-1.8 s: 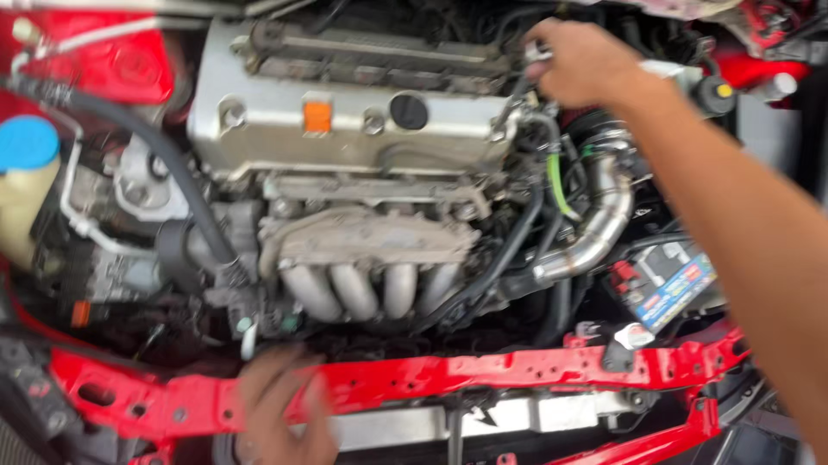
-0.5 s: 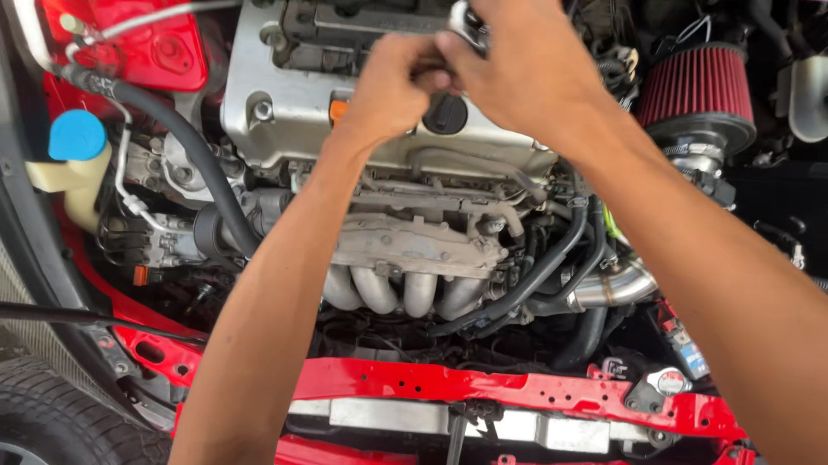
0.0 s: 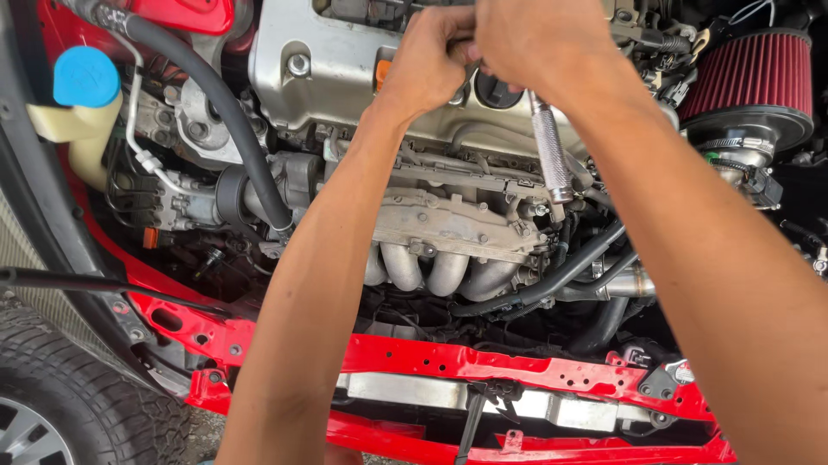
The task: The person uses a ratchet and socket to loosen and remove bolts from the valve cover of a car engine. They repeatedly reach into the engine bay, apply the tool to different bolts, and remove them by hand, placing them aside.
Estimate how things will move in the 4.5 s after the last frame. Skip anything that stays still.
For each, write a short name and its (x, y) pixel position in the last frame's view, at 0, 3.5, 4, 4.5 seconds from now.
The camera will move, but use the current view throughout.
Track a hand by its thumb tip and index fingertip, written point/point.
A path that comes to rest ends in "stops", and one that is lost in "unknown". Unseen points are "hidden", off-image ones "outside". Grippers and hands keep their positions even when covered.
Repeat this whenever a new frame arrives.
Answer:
chrome ratchet wrench: (543, 129) hidden outside outside

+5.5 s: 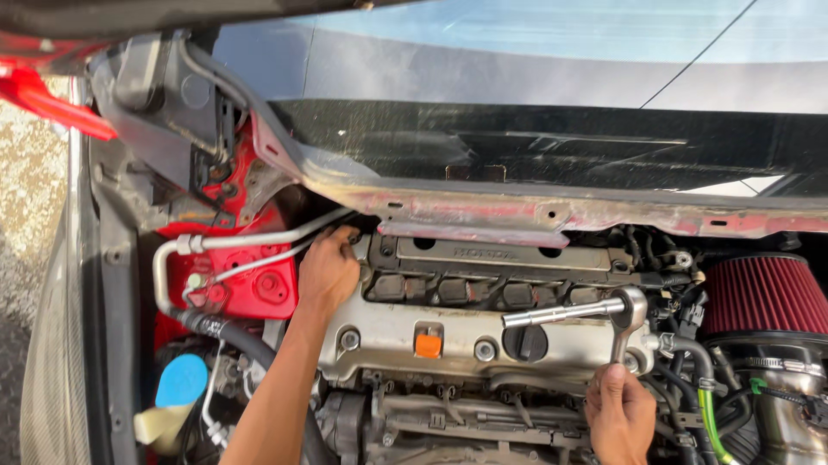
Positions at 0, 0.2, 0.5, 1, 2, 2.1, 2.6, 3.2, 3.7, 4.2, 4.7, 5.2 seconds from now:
chrome ratchet wrench: (620, 345) (610, 339) (609, 342) (583, 318) (489, 246) (488, 244) (477, 233) (493, 243) outside outside outside outside
thin chrome extension bar: (550, 315) (548, 304) (553, 316) (515, 282) hidden hidden hidden hidden hidden outside outside outside
chrome socket: (517, 320) (518, 307) (521, 321) (482, 286) hidden hidden hidden hidden hidden hidden hidden hidden
left hand: (344, 247)/(355, 235) (347, 249)/(356, 233) (419, 251)/(409, 256) (401, 232)/(399, 236) (454, 221)/(441, 208) (453, 221)/(439, 214) (452, 214)/(437, 207) (459, 208)/(455, 192) outside outside outside outside
right hand: (618, 368)/(594, 389) (605, 361)/(580, 383) (602, 363)/(578, 383) (577, 336)/(560, 365) (494, 271)/(501, 261) (494, 270)/(502, 256) (488, 276)/(490, 233) (496, 278)/(504, 241) outside outside outside outside

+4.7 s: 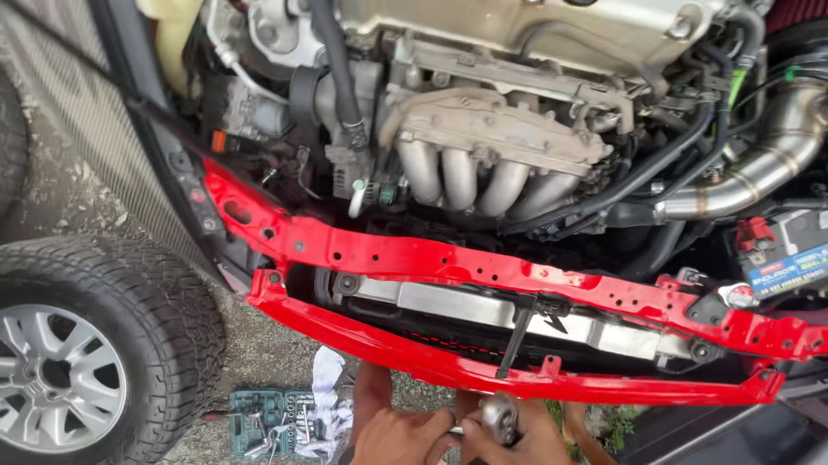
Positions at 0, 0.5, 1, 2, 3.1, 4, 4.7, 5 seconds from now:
chrome ratchet wrench: (499, 420) (525, 382) (505, 364) (464, 328) (502, 230) outside outside outside
thin chrome extension bar: (454, 430) (385, 424) hidden hidden hidden hidden hidden hidden
left hand: (454, 440)/(442, 420) (387, 432)/(385, 430) (371, 421)/(361, 428) (464, 332)/(464, 310) (447, 202)/(468, 213) outside outside outside
right hand: (470, 430)/(469, 396) (526, 387)/(514, 373) (578, 398)/(583, 407) (459, 328)/(454, 343) (504, 251)/(504, 238) (527, 23)/outside (503, 3)/(503, 0) (491, 18)/outside

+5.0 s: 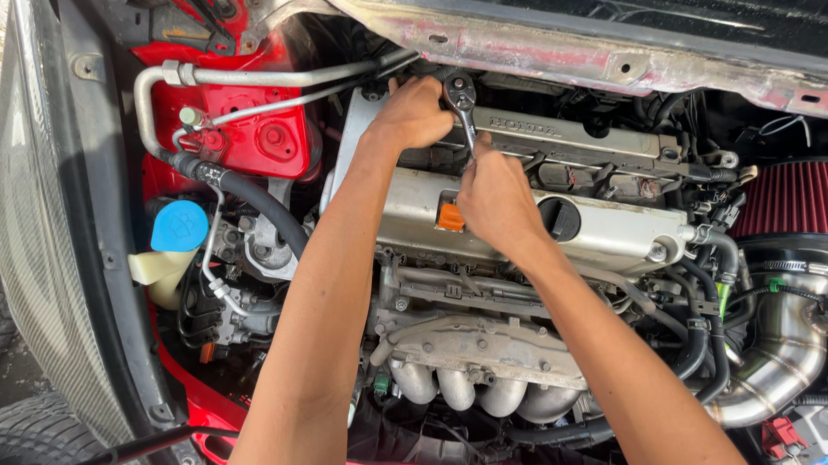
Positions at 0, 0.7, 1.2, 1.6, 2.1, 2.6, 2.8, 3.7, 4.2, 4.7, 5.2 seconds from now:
chrome ratchet wrench: (470, 132) (500, 132) (496, 133) (474, 149) (496, 139) (495, 133) (494, 132) (494, 125) (493, 125) (492, 128) (500, 127)
left hand: (445, 114)/(444, 106) (481, 74)/(461, 76) (472, 67)/(454, 67) (473, 77)/(453, 77) (475, 77)/(450, 74) (475, 77)/(449, 77) (475, 74)/(449, 79) (473, 71)/(452, 96) (471, 71)/(450, 80) stops
right hand: (475, 166)/(478, 141) (516, 158)/(508, 122) (505, 153)/(517, 153) (475, 170)/(479, 173) (489, 149)/(520, 161) (493, 146)/(526, 167) (493, 145)/(525, 165) (495, 142)/(530, 156) (494, 143)/(527, 156) (493, 145)/(524, 154) (504, 142)/(539, 138)

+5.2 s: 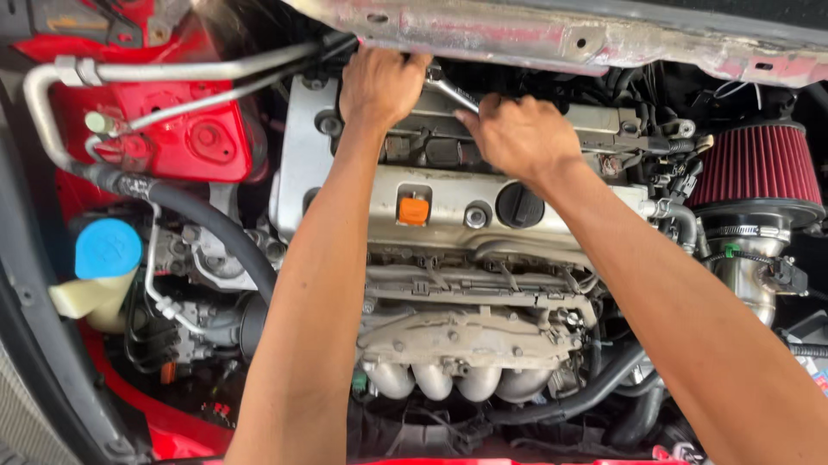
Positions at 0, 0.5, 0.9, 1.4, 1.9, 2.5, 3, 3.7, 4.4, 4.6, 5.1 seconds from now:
chrome ratchet wrench: (463, 99) (456, 125) (450, 145) (470, 103) (471, 79) (475, 78) (475, 87) (510, 105) (553, 118) (518, 134) (551, 119)
left hand: (428, 42)/(404, 56) (427, 87)/(408, 74) (413, 76)/(399, 78) (411, 96)/(414, 84) (423, 93)/(418, 90) (427, 93)/(421, 85) (428, 96)/(428, 84) (468, 80)/(457, 67) (523, 101)/(514, 90) (507, 95)/(494, 78) (518, 107)/(505, 97)
right hand: (468, 115)/(503, 109) (497, 94)/(493, 73) (471, 177)/(474, 169) (496, 140)/(489, 114) (517, 118)/(498, 76) (522, 117)/(496, 72) (509, 136)/(486, 96) (536, 150)/(533, 112) (560, 158)/(566, 143) (506, 170)/(501, 166) (577, 163)/(563, 134)

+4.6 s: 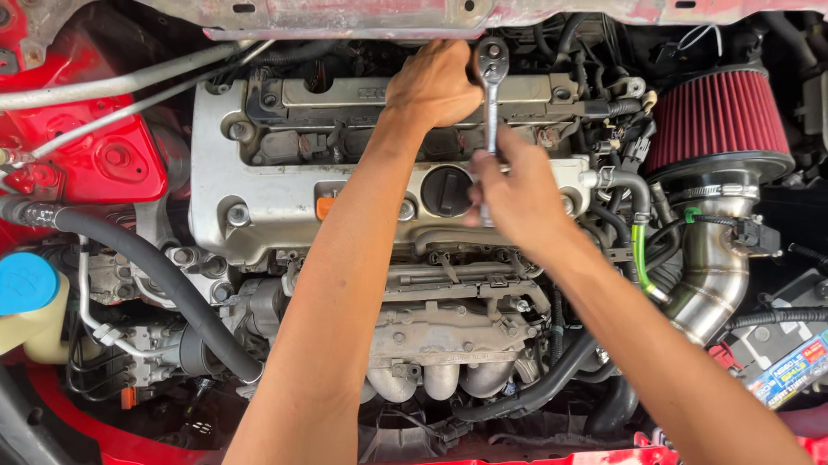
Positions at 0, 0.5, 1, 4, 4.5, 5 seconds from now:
chrome ratchet wrench: (492, 116) (524, 96) (517, 102) (535, 92) (549, 91) (581, 97)
left hand: (478, 77)/(465, 61) (490, 88)/(476, 79) (482, 86)/(471, 85) unknown
right hand: (480, 155)/(476, 151) (553, 139)/(537, 110) (530, 140)/(523, 122) (559, 136)/(568, 137) (578, 128)/(591, 130) (583, 121)/(624, 118)

